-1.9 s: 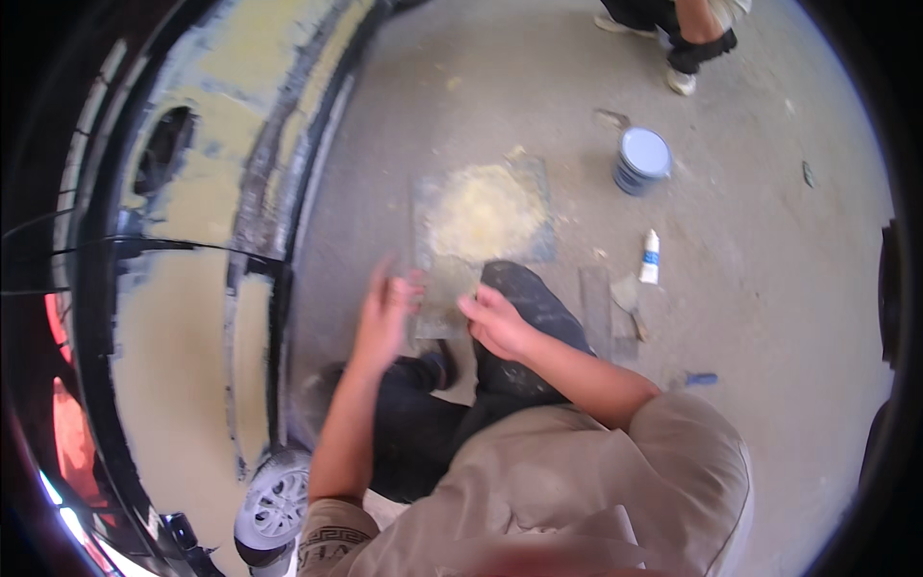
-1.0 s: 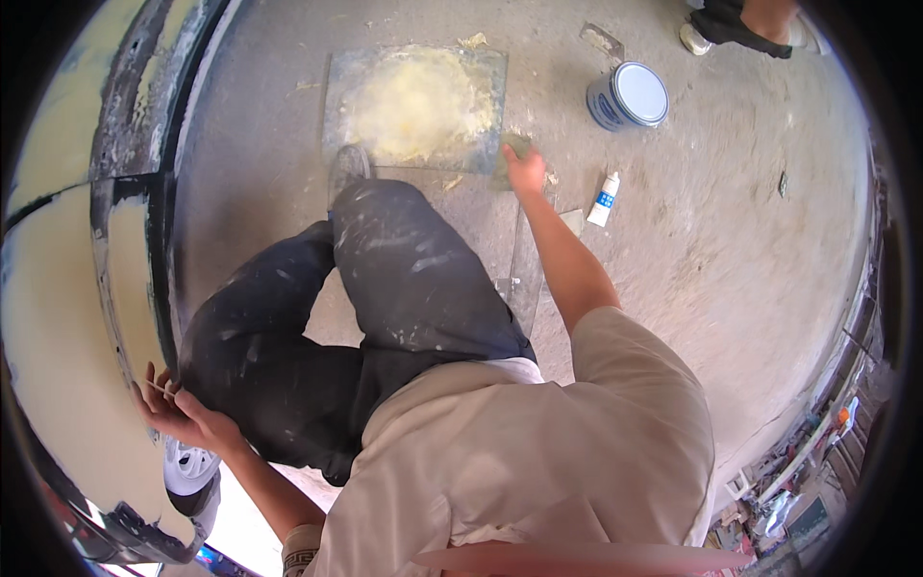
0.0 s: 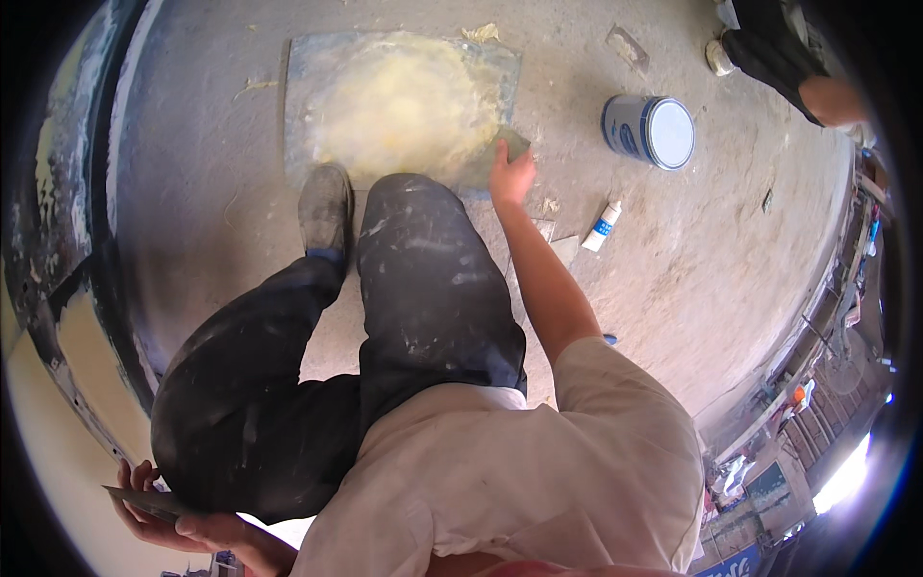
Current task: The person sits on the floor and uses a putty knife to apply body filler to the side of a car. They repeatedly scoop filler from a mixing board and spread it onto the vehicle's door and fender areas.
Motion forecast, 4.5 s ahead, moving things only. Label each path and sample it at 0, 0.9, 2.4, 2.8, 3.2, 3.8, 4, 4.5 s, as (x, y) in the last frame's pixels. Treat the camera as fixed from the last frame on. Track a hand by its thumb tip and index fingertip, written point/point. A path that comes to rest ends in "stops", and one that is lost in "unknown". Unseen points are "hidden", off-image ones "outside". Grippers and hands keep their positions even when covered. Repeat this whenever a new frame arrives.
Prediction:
wide metal filler scraper: (150, 502) (128, 475) (124, 469) (138, 478) (139, 491) (138, 483) (138, 484) (125, 474)
metal filler scraper: (508, 150) (483, 90) (332, 87) (348, 105) (499, 101) (466, 92) (408, 99) (337, 115)
left hand: (171, 525)/(113, 482) (152, 503)/(98, 451) (142, 494)/(102, 462) (150, 499)/(116, 472) (155, 508)/(118, 476) (147, 497)/(113, 467) (149, 500)/(114, 471) (139, 494)/(101, 460)
right hand: (501, 140)/(524, 145) (481, 71)/(501, 72) (307, 80)/(321, 69) (330, 96)/(344, 90) (487, 91)/(506, 81) (447, 83)/(467, 68) (394, 87)/(412, 72) (317, 98)/(329, 87)

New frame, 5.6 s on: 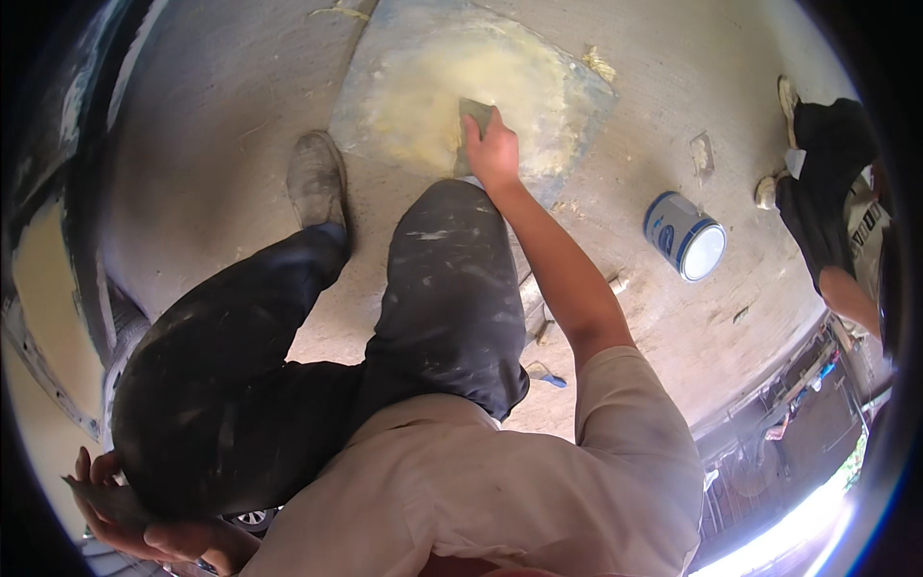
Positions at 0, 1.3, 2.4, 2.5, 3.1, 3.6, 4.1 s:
wide metal filler scraper: (113, 503) (115, 511) (100, 487) (99, 491) (109, 497) (119, 511) (128, 509)
metal filler scraper: (472, 130) (365, 96) (352, 65) (344, 64) (544, 105) (372, 61) (570, 101)
left hand: (146, 539)/(73, 473) (159, 554)/(75, 480) (136, 531)/(60, 456) (141, 535)/(65, 462) (146, 535)/(76, 472) (155, 536)/(76, 475) (158, 537)/(85, 479)
right hand: (470, 119)/(490, 109) (364, 95)/(383, 87) (351, 48)/(370, 43) (351, 48)/(370, 44) (532, 82)/(551, 82) (371, 47)/(376, 41) (561, 80)/(571, 88)

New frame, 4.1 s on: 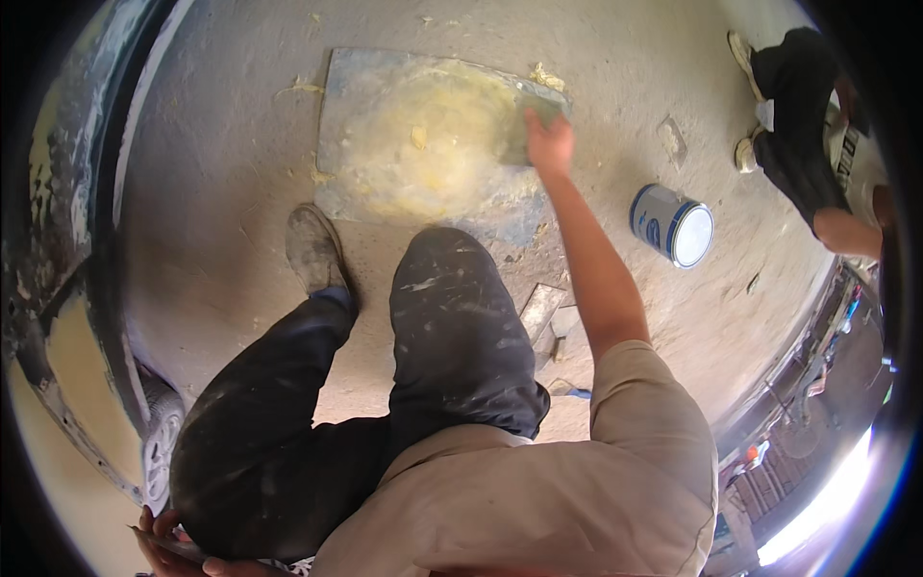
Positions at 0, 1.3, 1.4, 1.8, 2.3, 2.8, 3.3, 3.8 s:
wide metal filler scraper: (176, 548) (164, 539) (163, 538) (155, 528) (163, 535) (164, 535) (155, 530) (150, 527)
metal filler scraper: (529, 127) (525, 118) (515, 113) (422, 80) (387, 130) (530, 128) (528, 125) (436, 99)
left hand: (204, 568)/(134, 525) (190, 554)/(130, 521) (187, 551)/(126, 519) (177, 546)/(124, 515) (188, 555)/(132, 519) (186, 551)/(125, 518) (179, 545)/(114, 511) (179, 554)/(115, 512)
right hand: (516, 109)/(528, 113) (520, 98)/(535, 97) (513, 92)/(531, 91) (409, 62)/(425, 54) (377, 110)/(393, 105) (527, 111)/(544, 108) (526, 108)/(539, 102) (418, 85)/(431, 74)

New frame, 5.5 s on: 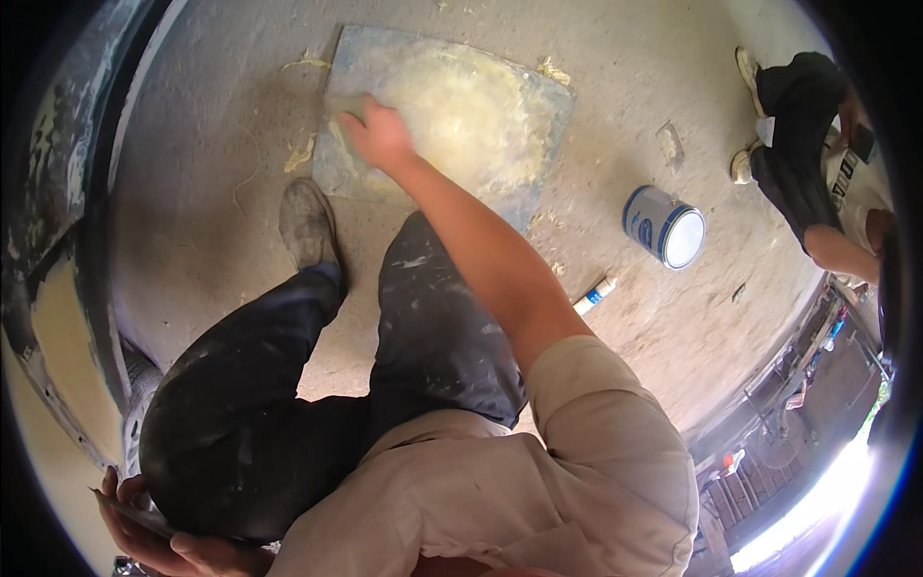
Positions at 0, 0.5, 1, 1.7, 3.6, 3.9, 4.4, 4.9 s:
wide metal filler scraper: (141, 518) (143, 511) (142, 515) (152, 522) (191, 571) outside (444, 530) (491, 506)
metal filler scraper: (346, 124) (453, 130) (485, 151) (466, 128) hidden (557, 273) (502, 467) (562, 458)
left hand: (169, 540)/(100, 481) (167, 538)/(106, 488) (169, 539)/(106, 489) (174, 537)/(115, 494) outside/(147, 550) outside (499, 539)/(486, 512) (560, 506)/(540, 486)
right hand: (355, 113)/(369, 102) (449, 114)/(464, 106) (479, 129)/(493, 119) (470, 117)/(488, 110) (581, 188)/(594, 183) (561, 259)/(568, 252) (521, 473)/(514, 446) (585, 464)/(578, 442)

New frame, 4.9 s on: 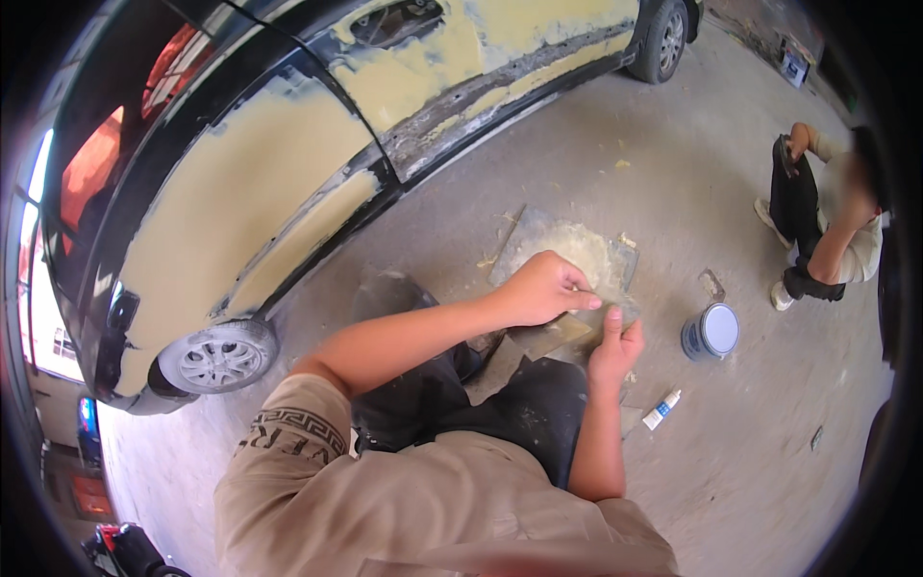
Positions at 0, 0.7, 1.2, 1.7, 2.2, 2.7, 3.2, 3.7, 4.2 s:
wide metal filler scraper: (551, 332) (540, 374) (555, 357) (548, 352) (584, 364) (573, 346) (569, 359) (576, 278) (576, 288)
metal filler scraper: (603, 323) (665, 351) (481, 305) (501, 403) (455, 270) (543, 298) (645, 333) (631, 306) (554, 368)
left hand: (595, 305)/(584, 303) (575, 366)/(561, 362) (585, 337)/(581, 337) (577, 326)/(577, 325) (628, 326)/(640, 300) (610, 315)/(610, 309) (589, 309)/(616, 289) (598, 256)/(590, 265) (599, 225)/(586, 241)
right hand: (615, 308)/(610, 304) (700, 331)/(697, 331) (488, 297)/(489, 292) (493, 379)/(492, 356) (462, 266)/(447, 281) (477, 316)/(471, 325) (647, 308)/(625, 290) (650, 278)/(629, 256) (564, 320)/(576, 302)

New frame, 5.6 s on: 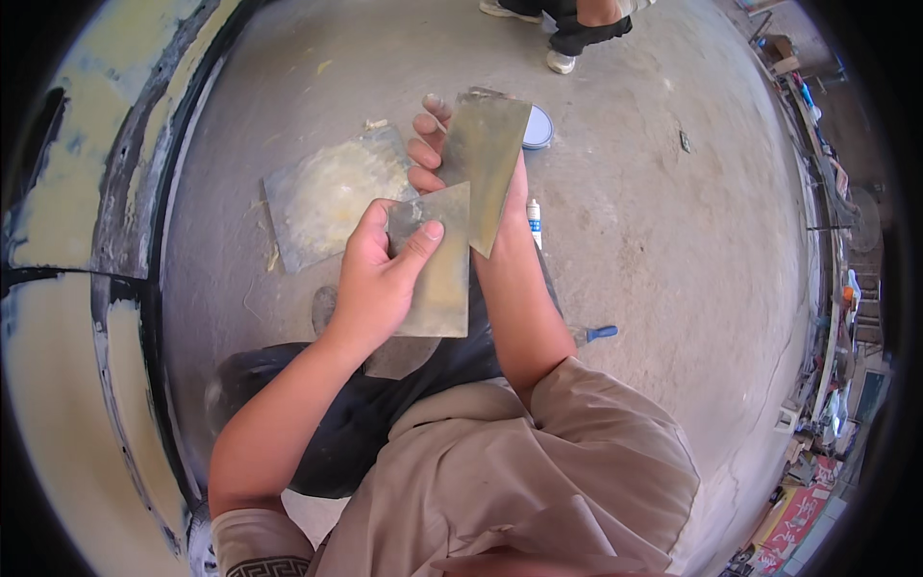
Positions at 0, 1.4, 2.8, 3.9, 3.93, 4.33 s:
wide metal filler scraper: (431, 263) (423, 279) (389, 240) (402, 256) (398, 251) (396, 218)
metal filler scraper: (486, 159) (481, 175) (454, 278) (436, 346) (436, 344) (483, 311)
left hand: (437, 224)/(425, 223) (423, 241)/(412, 238) (366, 176)/(375, 166) (386, 214)/(383, 210) (380, 207)/(378, 202) (386, 199)/(360, 191)
right hand: (516, 100)/(431, 105) (521, 129)/(446, 119) (415, 227)/(391, 215) (439, 239)/(417, 210) (436, 245)/(417, 222) (456, 253)/(434, 271)

